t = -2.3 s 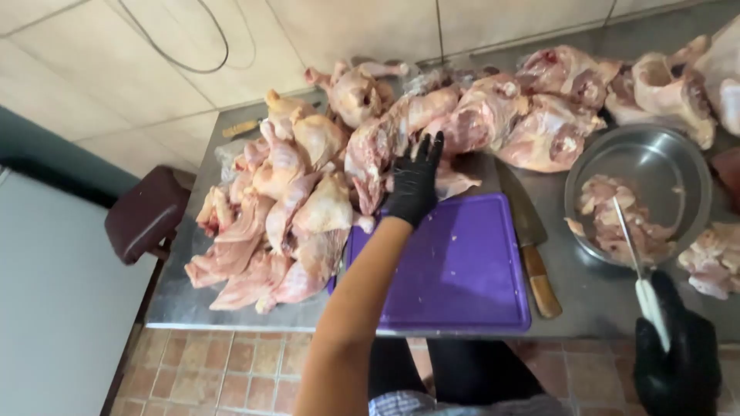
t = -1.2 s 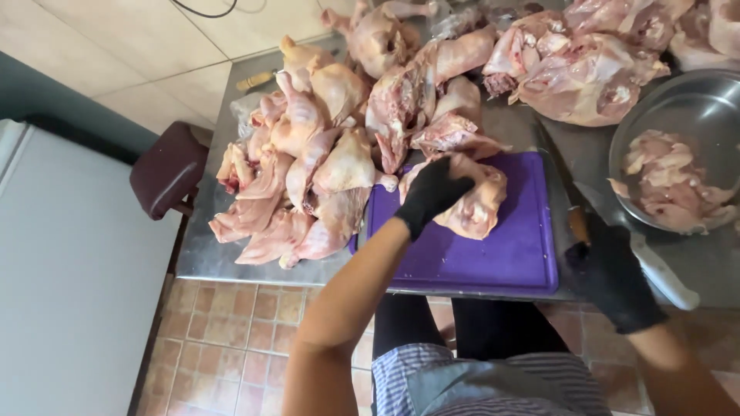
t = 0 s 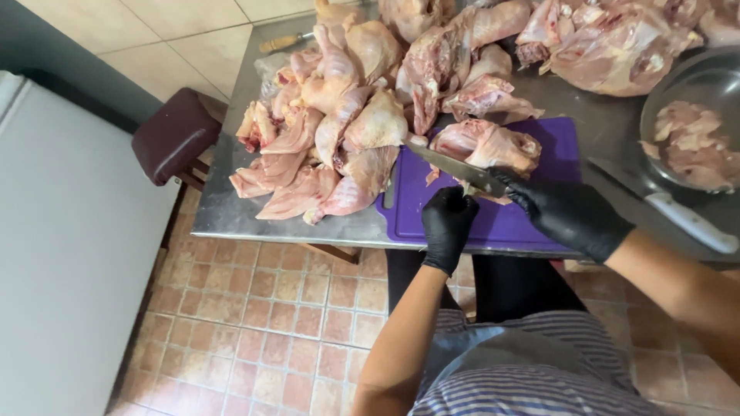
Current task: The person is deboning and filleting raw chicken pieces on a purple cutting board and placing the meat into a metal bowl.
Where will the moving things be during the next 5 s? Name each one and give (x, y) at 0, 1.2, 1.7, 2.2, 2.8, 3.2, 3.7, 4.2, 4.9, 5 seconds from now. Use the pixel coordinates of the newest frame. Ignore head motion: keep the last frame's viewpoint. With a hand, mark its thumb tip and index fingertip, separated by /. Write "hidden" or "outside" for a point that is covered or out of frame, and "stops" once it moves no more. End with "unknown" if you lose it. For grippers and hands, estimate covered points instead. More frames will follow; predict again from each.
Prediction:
large wooden-handled knife: (474, 177) hidden (601, 229) (600, 217) (590, 197) (568, 157) (534, 183) (545, 168) (525, 242) (562, 212)
bone-in chicken breast: (488, 154) (482, 168) (507, 166) (512, 163) (528, 169) (522, 169) (515, 169) (508, 172) (498, 183) (493, 176)
left hand: (469, 201)/(465, 192) (448, 210)/(448, 209) (458, 124)/(445, 136) (515, 102)/(508, 118) (531, 125)/(531, 123) (528, 125)/(525, 117) (506, 85)/(497, 93) (476, 94)/(471, 95) (354, 73)/(306, 76) (380, 126)/(375, 137)
right hand: (514, 197)/(491, 170) (649, 279)/(619, 241) (631, 288)/(632, 244) (622, 275)/(627, 235) (627, 268)/(627, 214) (602, 204)/(592, 162) (560, 235)/(553, 199) (574, 225)/(572, 180) (579, 290)/(559, 251) (607, 273)/(602, 226)

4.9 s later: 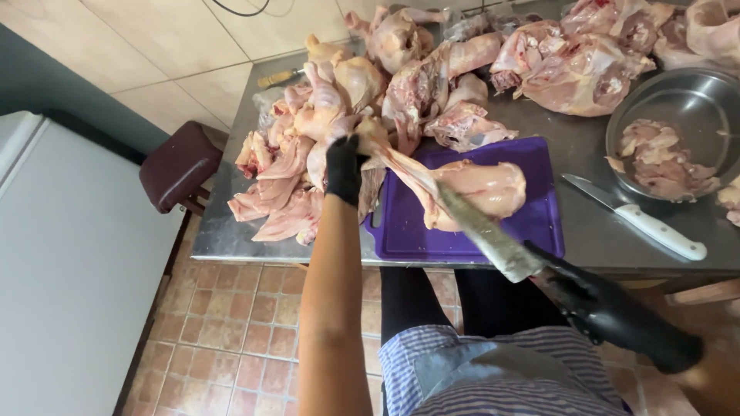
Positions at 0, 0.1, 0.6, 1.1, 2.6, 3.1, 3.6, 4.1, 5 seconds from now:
large wooden-handled knife: (499, 245) (531, 215) (525, 202) (514, 186) (485, 178) (463, 196) (500, 225) (539, 182) (591, 236)
bone-in chicken breast: (480, 192) (474, 185) (477, 172) (466, 171) (462, 157) (457, 153) (453, 157) (454, 157) (529, 153)
piece of chicken skin: hidden hidden hidden hidden hidden hidden (407, 204) (432, 193) (432, 193)
left hand: (339, 93)/(296, 97) (365, 141)/(362, 151) (473, 203)/(455, 149) (447, 212)/(432, 165) (444, 199)/(432, 193) (440, 204)/(428, 192) (418, 228)/(413, 208) (434, 152)/(435, 140) (524, 156)/(492, 127)
right hand: (552, 289)/(533, 253) (574, 271)/(571, 227) (545, 248)/(543, 214) (537, 236)/(536, 194) (527, 234)/(516, 185) (524, 255)/(494, 206) (560, 257)/(543, 235) (578, 239)/(570, 191) (638, 298)/(635, 260)

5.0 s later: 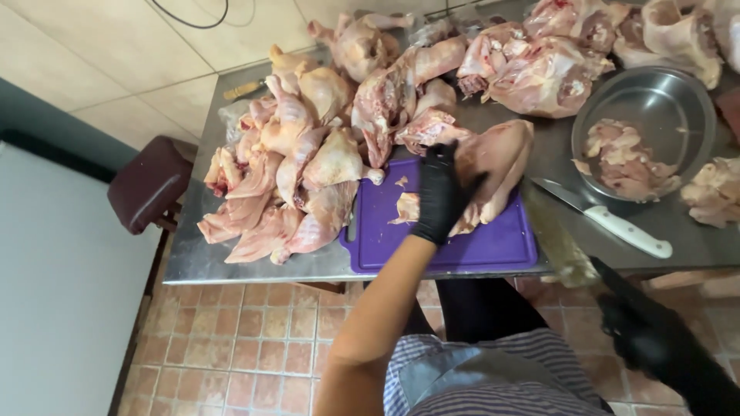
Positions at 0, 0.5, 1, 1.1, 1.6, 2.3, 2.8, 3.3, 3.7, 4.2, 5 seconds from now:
large wooden-handled knife: (561, 245) (536, 211) (484, 212) (500, 259) (489, 195) (418, 123) (432, 114) (428, 122) (419, 126) (478, 128) (453, 214)
bone-in chicken breast: (495, 165) (500, 165) (486, 165) (470, 166) (468, 159) (451, 164) (452, 169) (452, 167) (447, 178) (448, 171) (446, 169)
piece of chicken skin: (409, 209) (409, 209) (449, 213) (425, 202) (412, 215) (444, 213) (436, 217) (449, 216) (443, 219) (436, 222) (417, 226)
left hand: (488, 171)/(455, 143) (464, 155)/(458, 154) (423, 170)/(427, 169) (399, 190)/(400, 191) (464, 202)/(444, 202) (445, 200)/(436, 212) (419, 202)/(408, 186) (440, 191)/(433, 197) (431, 215)/(426, 215) (452, 218)/(429, 190) (447, 225)/(444, 231)
right hand: (609, 305)/(604, 266) (583, 264)/(567, 230) (531, 253)/(511, 217) (566, 288)/(541, 274) (540, 253)/(527, 220) (442, 177)/(439, 126) (453, 159)/(457, 117) (452, 164)/(449, 121) (447, 164)/(441, 124) (507, 180)/(508, 147) (544, 228)/(491, 219)

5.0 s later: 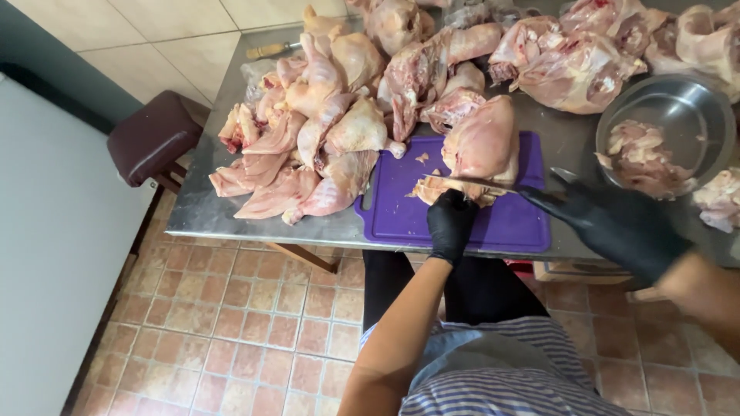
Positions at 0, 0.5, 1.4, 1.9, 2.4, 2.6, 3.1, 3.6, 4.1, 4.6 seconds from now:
large wooden-handled knife: (486, 185) (530, 202) (516, 189) (460, 166) (488, 215) (465, 179) (487, 204) (471, 170) (473, 177) (474, 212)
piece of chicken skin: (451, 191) (455, 190) (438, 188) (446, 194) (447, 201) (447, 200) (446, 203) (447, 204) (431, 199) (434, 218)
left hand: (469, 203)/(465, 208) (455, 209)/(446, 212) (479, 183)/(460, 189) (460, 204)/(450, 201) (448, 213)/(438, 209) (449, 222)/(441, 220) (440, 226)/(434, 225) (431, 221)/(423, 213) (396, 175)/(395, 178) (416, 202)/(395, 186)
right hand: (575, 206)/(525, 192) (625, 252)/(580, 218) (587, 251)/(581, 236) (506, 205)/(486, 187) (520, 273)/(515, 228) (507, 220)/(475, 181) (529, 265)/(513, 215) (501, 222)/(489, 187) (516, 233)/(483, 183) (523, 265)/(510, 219)

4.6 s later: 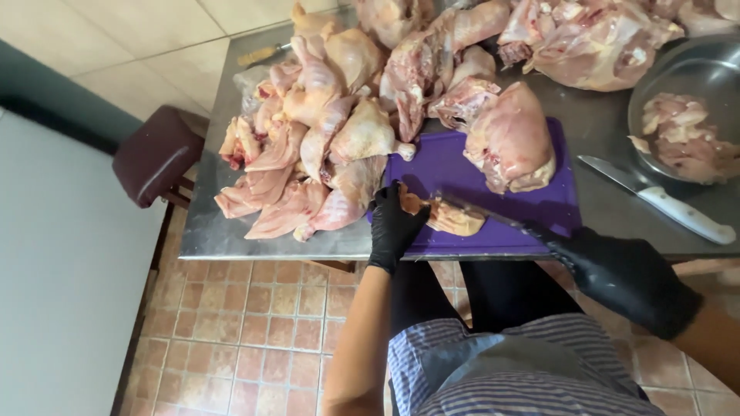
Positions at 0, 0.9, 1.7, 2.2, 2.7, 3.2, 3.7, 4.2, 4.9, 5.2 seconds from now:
large wooden-handled knife: (495, 216) (606, 226) outside (721, 201) (523, 157) (528, 190) (508, 191) (488, 167) (511, 212) (499, 179)
bone-in chicken breast: (511, 136) (511, 136) (528, 137) (513, 132) (468, 152) (480, 148) (478, 155) stops
piece of chicken skin: (449, 216) (549, 165) outside stops
left hand: (430, 207)/(405, 190) (589, 194)/(584, 126) (529, 171)/(493, 135) (533, 151)/(526, 102) (445, 171)/(429, 133) (470, 140)/(461, 101) (461, 150)/(438, 121) (459, 151)/(436, 124) (453, 152)/(431, 124) (466, 153)/(429, 123)
right hand: (553, 272)/(535, 222) (649, 278)/(643, 247) outside (722, 271)/outside (565, 232)/(545, 182) (545, 234)/(541, 207) (542, 270)/(542, 229) (520, 241)/(514, 200) (560, 300)/(548, 251) (537, 262)/(530, 212)

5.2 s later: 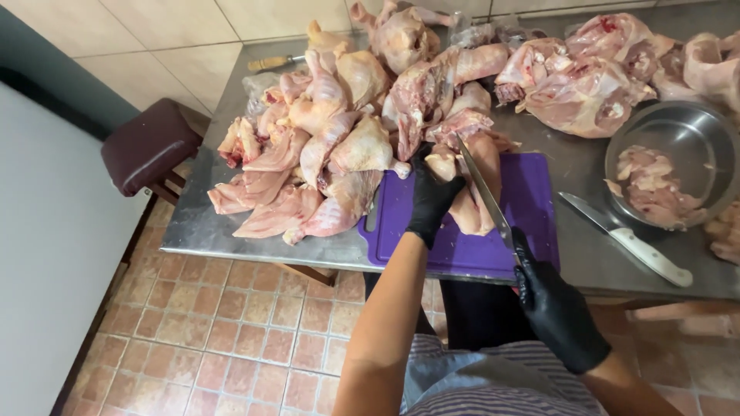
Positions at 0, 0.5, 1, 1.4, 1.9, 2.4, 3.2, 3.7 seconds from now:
large wooden-handled knife: (490, 202) (464, 172) (493, 232) (532, 282) (481, 194) (482, 213) (497, 215) (459, 171)
left hand: (461, 176)/(429, 146) (461, 170)/(425, 143) (447, 179)/(422, 149) (454, 170)/(430, 149) (462, 173)/(425, 153) (444, 189)/(425, 160) (445, 181)/(425, 154) (449, 184)/(421, 156)
right hand: (521, 284)/(518, 235) (492, 236)/(482, 203) (524, 310)/(526, 263) (580, 322)/(564, 308) (506, 256)/(502, 222) (516, 287)/(512, 232) (545, 280)/(533, 238) (492, 225)/(477, 192)

